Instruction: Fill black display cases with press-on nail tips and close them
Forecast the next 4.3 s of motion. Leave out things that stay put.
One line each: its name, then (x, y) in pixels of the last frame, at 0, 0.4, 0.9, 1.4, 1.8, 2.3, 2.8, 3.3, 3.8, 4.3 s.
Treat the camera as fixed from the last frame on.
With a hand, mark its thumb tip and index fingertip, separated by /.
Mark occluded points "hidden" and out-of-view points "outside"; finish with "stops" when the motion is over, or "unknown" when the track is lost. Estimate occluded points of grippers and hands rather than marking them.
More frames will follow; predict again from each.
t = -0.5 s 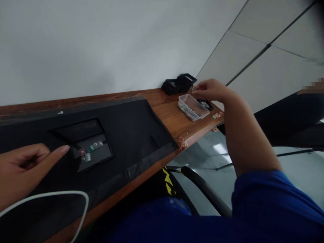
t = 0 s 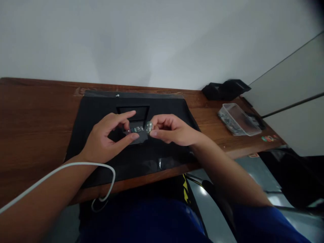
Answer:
dark green beaded nail tip: (149, 126) (137, 128) (140, 132) (138, 134) stops
left hand: (136, 132)/(139, 116) (140, 136)/(146, 125) (140, 138)/(143, 129) (138, 140)/(141, 133) (137, 141)/(139, 134) (137, 141)/(140, 132) (129, 139)/(133, 136) (128, 137)/(134, 136) (127, 135)/(131, 136) (130, 139)/(130, 139)
right hand: (148, 140)/(155, 135) (137, 144)/(143, 138) (145, 126)/(149, 127) (149, 120)/(155, 122) (154, 121)/(156, 124) (147, 131)/(148, 128) (142, 135)/(145, 133) (143, 135)/(144, 133) (145, 131)/(146, 131) (143, 141)/(141, 138)

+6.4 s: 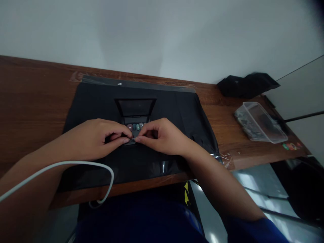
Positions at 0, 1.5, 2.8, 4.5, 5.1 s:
right hand: (133, 141)/(137, 143) (128, 145)/(138, 144) (164, 95)/(164, 115) (141, 139)/(141, 134) (141, 139)/(140, 134)

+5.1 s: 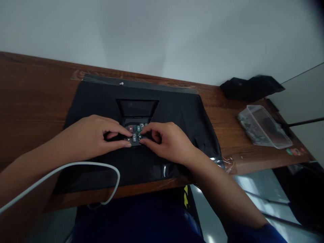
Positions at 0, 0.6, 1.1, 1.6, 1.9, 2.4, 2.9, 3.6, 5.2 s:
dark nail tip with a rhinestone: (129, 139) (128, 138) (128, 133) (134, 136) (136, 143) (136, 144) (139, 144) (128, 137) (113, 133)
left hand: (131, 143)/(131, 138) (129, 143)/(128, 138) (128, 131)/(131, 131) (135, 138)/(139, 135) (139, 143)/(133, 142) (140, 144)/(132, 145) (140, 149)/(146, 134) (130, 138)/(130, 134) unknown
right hand: (142, 141)/(141, 135) (145, 134)/(145, 132) (148, 135)/(146, 133) (132, 154)/(134, 144) (129, 158)/(135, 148) (126, 158)/(135, 147) (131, 149)/(140, 147) (174, 99)/(169, 109) (245, 128)/(250, 128)

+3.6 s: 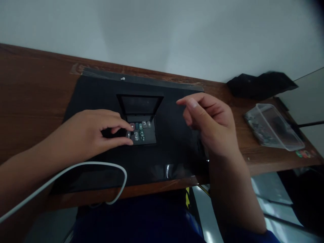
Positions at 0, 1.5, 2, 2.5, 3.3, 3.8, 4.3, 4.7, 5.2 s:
blue-gray nail tip with pink decoration: hidden hidden (270, 119) (233, 130) (127, 141) (130, 135) stops
right hand: (180, 94)/(174, 106) (252, 128)/(257, 128) (266, 121)/(270, 122) (216, 132)/(220, 132) (127, 137)/(124, 133) (123, 138)/(124, 132) (130, 137)/(132, 137) (128, 138)/(131, 140) (128, 137)/(133, 128)

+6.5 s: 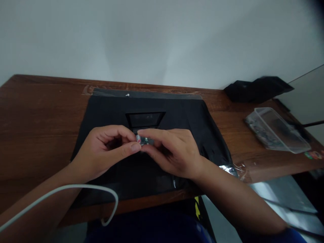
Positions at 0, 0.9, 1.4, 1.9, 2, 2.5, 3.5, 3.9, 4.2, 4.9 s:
blue-gray nail tip with pink decoration: (138, 139) (139, 141) (153, 124) (154, 143) stops
right hand: (139, 148)/(138, 134) (140, 152)/(134, 136) (154, 129)/(150, 121) (159, 147)/(153, 141) (158, 147)/(152, 141) (159, 147)/(154, 139) (162, 135)/(156, 138) (160, 133)/(153, 137) stops

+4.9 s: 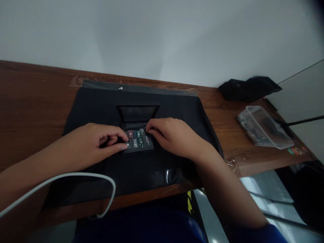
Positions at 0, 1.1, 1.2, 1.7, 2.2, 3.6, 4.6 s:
right hand: (153, 130)/(147, 135) (152, 130)/(146, 127) (151, 130)/(145, 124) (152, 130)/(148, 125) (146, 129)/(146, 126) (150, 127)/(146, 125) (147, 130)/(143, 131)

